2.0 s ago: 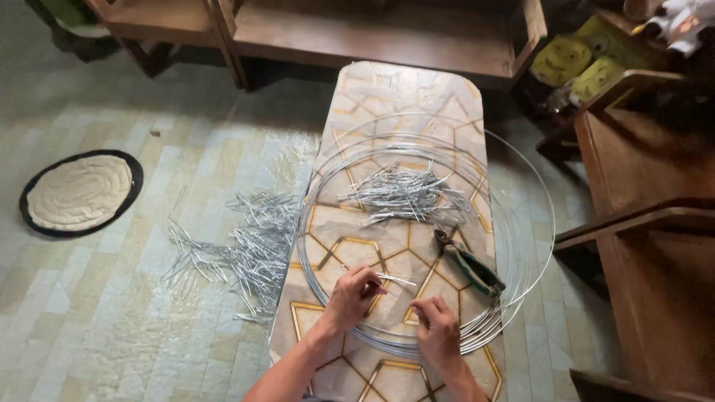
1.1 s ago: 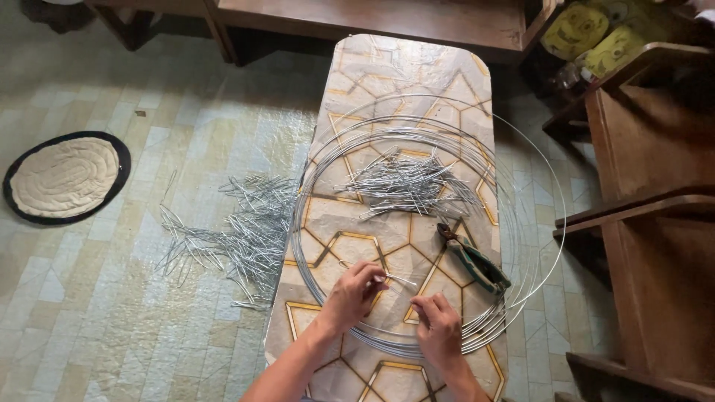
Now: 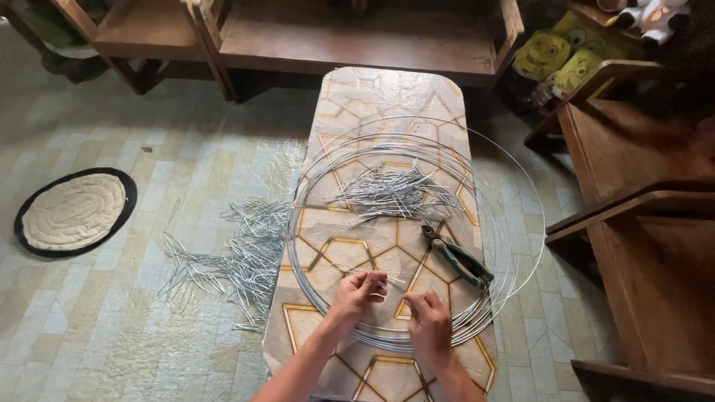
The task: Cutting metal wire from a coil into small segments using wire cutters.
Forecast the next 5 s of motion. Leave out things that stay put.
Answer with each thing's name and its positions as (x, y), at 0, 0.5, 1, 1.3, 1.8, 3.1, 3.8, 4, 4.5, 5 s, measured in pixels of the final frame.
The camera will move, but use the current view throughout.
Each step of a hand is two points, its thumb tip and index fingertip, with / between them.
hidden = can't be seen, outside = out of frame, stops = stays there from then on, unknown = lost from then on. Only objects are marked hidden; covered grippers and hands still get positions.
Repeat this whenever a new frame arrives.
large coil of metal wire: (400, 240) (401, 238) (398, 240) (397, 241) (395, 242) (389, 229) (392, 230) (391, 227) (389, 232) (389, 233)
left hand: (375, 275)/(386, 277) (378, 274)/(387, 282) (377, 278)/(377, 274) (371, 277)/(375, 272) (372, 279)/(375, 281) (373, 281)/(376, 282) (373, 283)/(377, 283) (369, 276)/(374, 278) stops
right hand: (410, 302)/(404, 298) (406, 304)/(402, 299) (408, 302)/(403, 300) (404, 303)/(403, 297) (390, 298)/(393, 295) (387, 298)/(394, 302) (383, 295)/(395, 306) (393, 312)/(398, 303) (400, 301)/(401, 301) (401, 300)/(400, 298)

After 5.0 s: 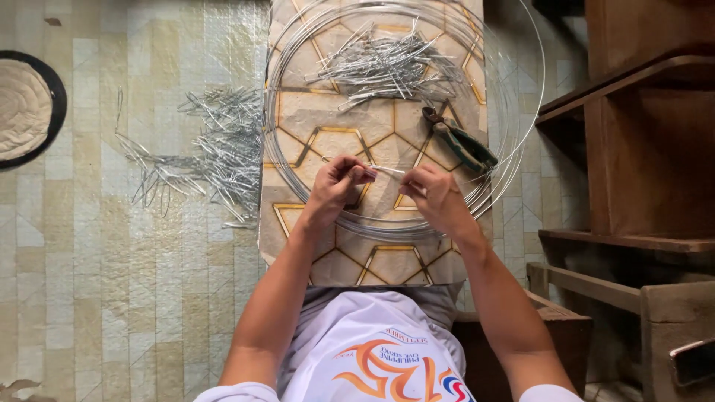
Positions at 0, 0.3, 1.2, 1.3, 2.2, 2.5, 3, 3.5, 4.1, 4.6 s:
left hand: (363, 166)/(368, 167) (365, 165)/(369, 165) (369, 170)/(371, 171) (368, 170)/(372, 171) (373, 172)/(373, 167) (390, 184)/(392, 179) (373, 181)/(371, 181) (376, 186)/(373, 185) (374, 192)/(377, 189) (366, 191)/(372, 189)
right hand: (402, 191)/(402, 188) (401, 186)/(388, 175) (381, 184)/(370, 180) (381, 184)/(370, 180) (401, 189)/(394, 184) (399, 186)/(395, 180) (417, 192)/(418, 179) (415, 196)/(416, 190) (405, 195)/(413, 197) (403, 191)/(410, 192)

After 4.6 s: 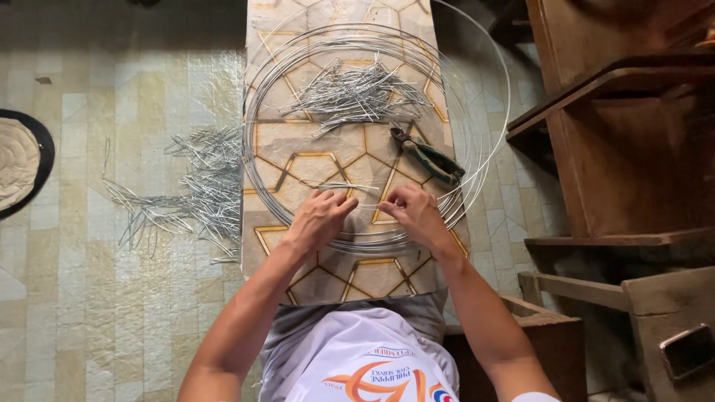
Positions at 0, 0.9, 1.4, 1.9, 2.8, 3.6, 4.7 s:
green-handled wire cutters: (427, 156) (421, 152) (431, 178) (422, 244) (416, 234) (413, 230) (422, 241)
left hand: (345, 208)/(351, 206) (372, 210)/(372, 211) (373, 210)/(373, 212) (375, 208)/(374, 206) (374, 206)/(374, 203) (373, 204)/(373, 201) (374, 207)/(372, 207)
right hand: (378, 205)/(386, 206) (422, 170)/(431, 159) (428, 196)/(425, 193) (427, 250)/(425, 263) (420, 245)/(419, 254) (416, 241)/(412, 247) (416, 249)/(426, 266)

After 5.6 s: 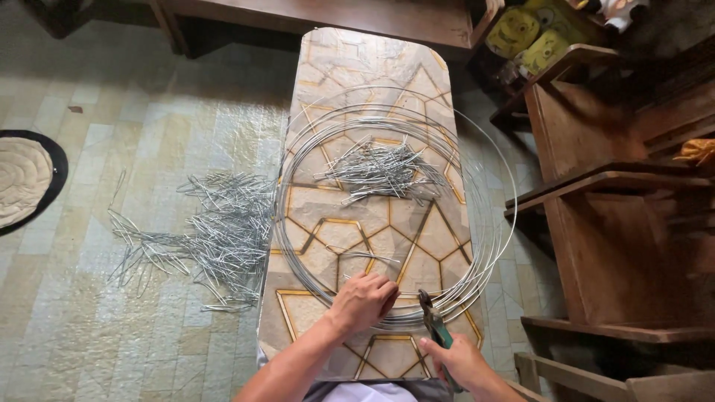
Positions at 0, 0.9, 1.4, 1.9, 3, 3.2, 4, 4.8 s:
green-handled wire cutters: (438, 332) (435, 330) (437, 332) (436, 331) (436, 328) (436, 327) (425, 321) (412, 313)
left hand: (398, 291)/(389, 296) (392, 293)/(388, 294) (401, 302)/(400, 286) (434, 290)/(423, 288) (436, 286)/(432, 291) (438, 287)/(430, 290) (404, 296)/(394, 298) (383, 282)/(385, 277)
right hand: (421, 342)/(440, 363) (418, 336)/(436, 354) (421, 337)/(437, 354) (419, 342)/(434, 354) (429, 342)/(430, 327) (427, 340)/(431, 345) (411, 341)/(429, 351) (390, 337)/(406, 347)

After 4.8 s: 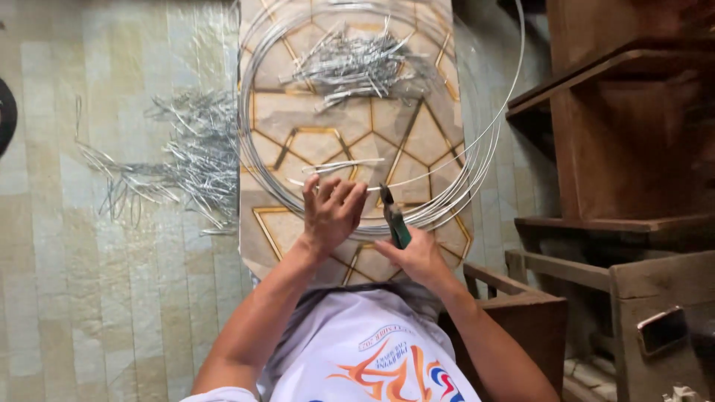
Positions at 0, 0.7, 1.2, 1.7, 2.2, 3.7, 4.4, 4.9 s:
green-handled wire cutters: (395, 221) (392, 218) (392, 219) (408, 210) (402, 191) (397, 193) stops
small bunch of short wire segments: (344, 163) (344, 163) (344, 163) (344, 163) (344, 163) (343, 157) (378, 202) (373, 178)
left hand: (363, 192)/(365, 187) (360, 188)/(365, 184) (360, 188)/(364, 185) (362, 189)/(364, 186) (363, 190)/(366, 184) (325, 173)/(333, 161) (377, 204)/(382, 204) (349, 181)/(352, 177)
right hand: (373, 246)/(390, 254) (373, 232)/(391, 247) (380, 230)/(397, 245) (393, 222)/(404, 238) (400, 209)/(411, 179) (393, 211)/(413, 183) (393, 214)/(412, 183) (406, 222)/(419, 204)

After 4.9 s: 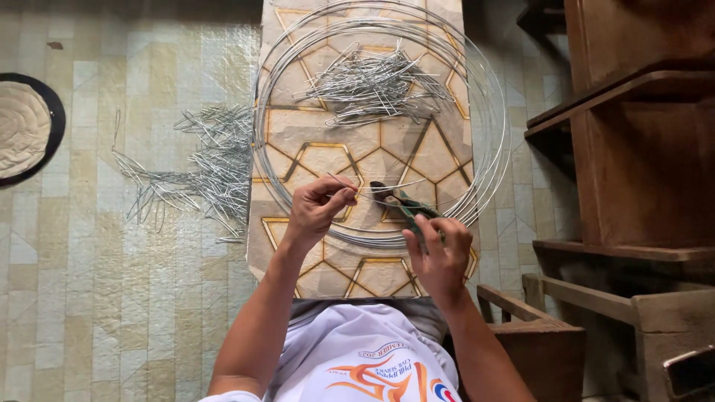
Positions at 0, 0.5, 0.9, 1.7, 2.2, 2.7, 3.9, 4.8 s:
small bunch of short wire segments: (373, 189) (367, 174) (340, 175) (354, 184) (360, 189) stops
left hand: (350, 191)/(353, 187) (345, 181)/(347, 167) (333, 172)/(335, 166) (335, 177)/(341, 166) (337, 178)/(343, 173) (337, 179)/(344, 173) (335, 183)/(340, 179) (329, 178)/(332, 171)
right hand: (405, 234)/(418, 217) (411, 200)/(405, 193) (401, 195)/(397, 190) (405, 196)/(392, 195) (399, 196)/(394, 191) (406, 198)/(391, 194) (395, 200)/(395, 196) (397, 199)/(396, 198)

